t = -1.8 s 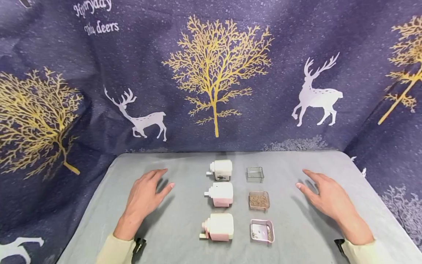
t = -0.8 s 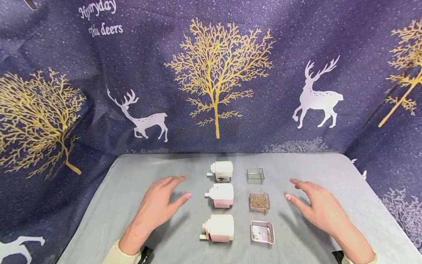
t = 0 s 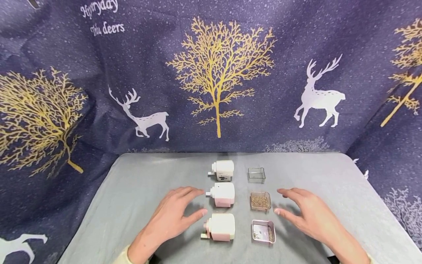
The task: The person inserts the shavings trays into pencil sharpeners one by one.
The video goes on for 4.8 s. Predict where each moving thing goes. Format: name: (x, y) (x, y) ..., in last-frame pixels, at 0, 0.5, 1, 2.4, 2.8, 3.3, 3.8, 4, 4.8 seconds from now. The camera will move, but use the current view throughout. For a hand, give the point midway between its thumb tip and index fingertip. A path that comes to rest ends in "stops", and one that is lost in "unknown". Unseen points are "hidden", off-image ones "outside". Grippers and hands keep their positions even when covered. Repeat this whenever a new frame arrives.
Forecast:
clear pink shavings tray: (263, 232) (263, 232) (263, 232) (263, 231) (261, 231) (255, 231) (251, 230) (249, 230) (246, 230)
left hand: (205, 202) (215, 214) (218, 221) (220, 226) stops
right hand: (277, 201) (272, 214) (267, 228) (268, 238) (266, 237) (260, 235) (255, 234) (254, 235) (249, 235)

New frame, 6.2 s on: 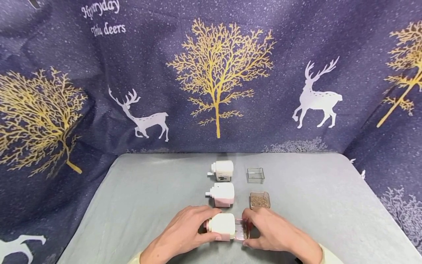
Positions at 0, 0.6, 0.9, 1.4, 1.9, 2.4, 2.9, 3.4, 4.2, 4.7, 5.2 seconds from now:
right hand: (243, 235) (242, 235) (241, 234) (239, 234) (238, 234) (237, 235) (237, 235) (236, 235) (233, 235) stops

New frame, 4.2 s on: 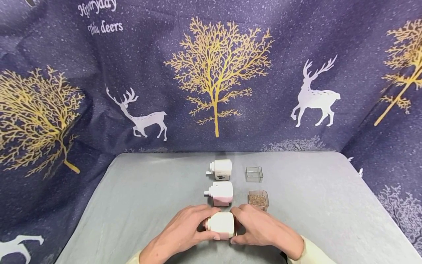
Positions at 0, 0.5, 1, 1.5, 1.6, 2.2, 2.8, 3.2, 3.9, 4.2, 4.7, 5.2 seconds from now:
left hand: (219, 225) (220, 226) (220, 227) (220, 227) (220, 227) (219, 226) (215, 219) (211, 214) (206, 200) (207, 196) (214, 191) (214, 189)
right hand: (231, 233) (230, 234) (229, 234) (227, 233) (227, 234) (228, 234) (232, 224) (238, 217) (251, 202) (255, 199) (260, 197) (261, 201)

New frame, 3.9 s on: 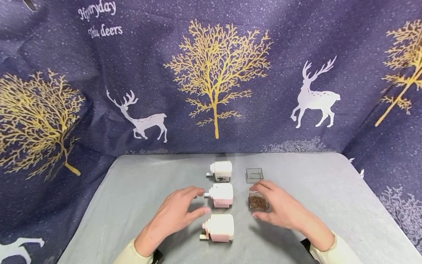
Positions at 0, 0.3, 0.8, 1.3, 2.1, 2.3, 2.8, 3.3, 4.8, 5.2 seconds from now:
clear tray filled with brown shavings: (258, 202) (258, 202) (258, 202) (257, 200) (257, 200) (256, 200) (252, 200) (249, 200) (240, 198) (238, 198)
left hand: (206, 202) (207, 197) (214, 193) stops
right hand: (251, 203) (256, 200) (260, 199) (262, 203) (262, 205) (261, 204) (258, 203) (254, 203) (244, 201) (242, 200)

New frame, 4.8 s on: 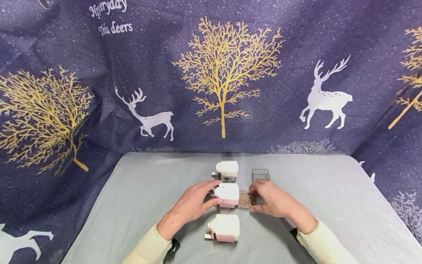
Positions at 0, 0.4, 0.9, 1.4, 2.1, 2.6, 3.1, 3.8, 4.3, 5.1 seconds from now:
right hand: (250, 202) (248, 201) (246, 201) (243, 201) (240, 201) (239, 201) (238, 203) (236, 203) stops

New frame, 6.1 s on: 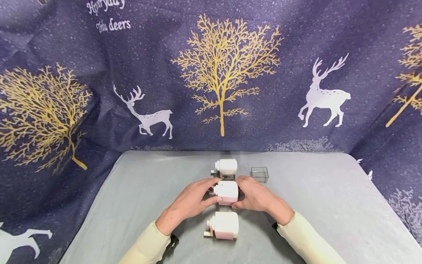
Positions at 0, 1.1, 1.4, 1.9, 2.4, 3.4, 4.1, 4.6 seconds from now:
empty clear gray shavings tray: (259, 174) (259, 174) (259, 174) (259, 174) (259, 174) (256, 174) (248, 174) (244, 173)
left hand: (220, 190) (212, 172) (212, 170) (216, 165) (221, 164) stops
right hand: (232, 200) (253, 178) (260, 173) (263, 173) (264, 174) (261, 175) (254, 175) (251, 175)

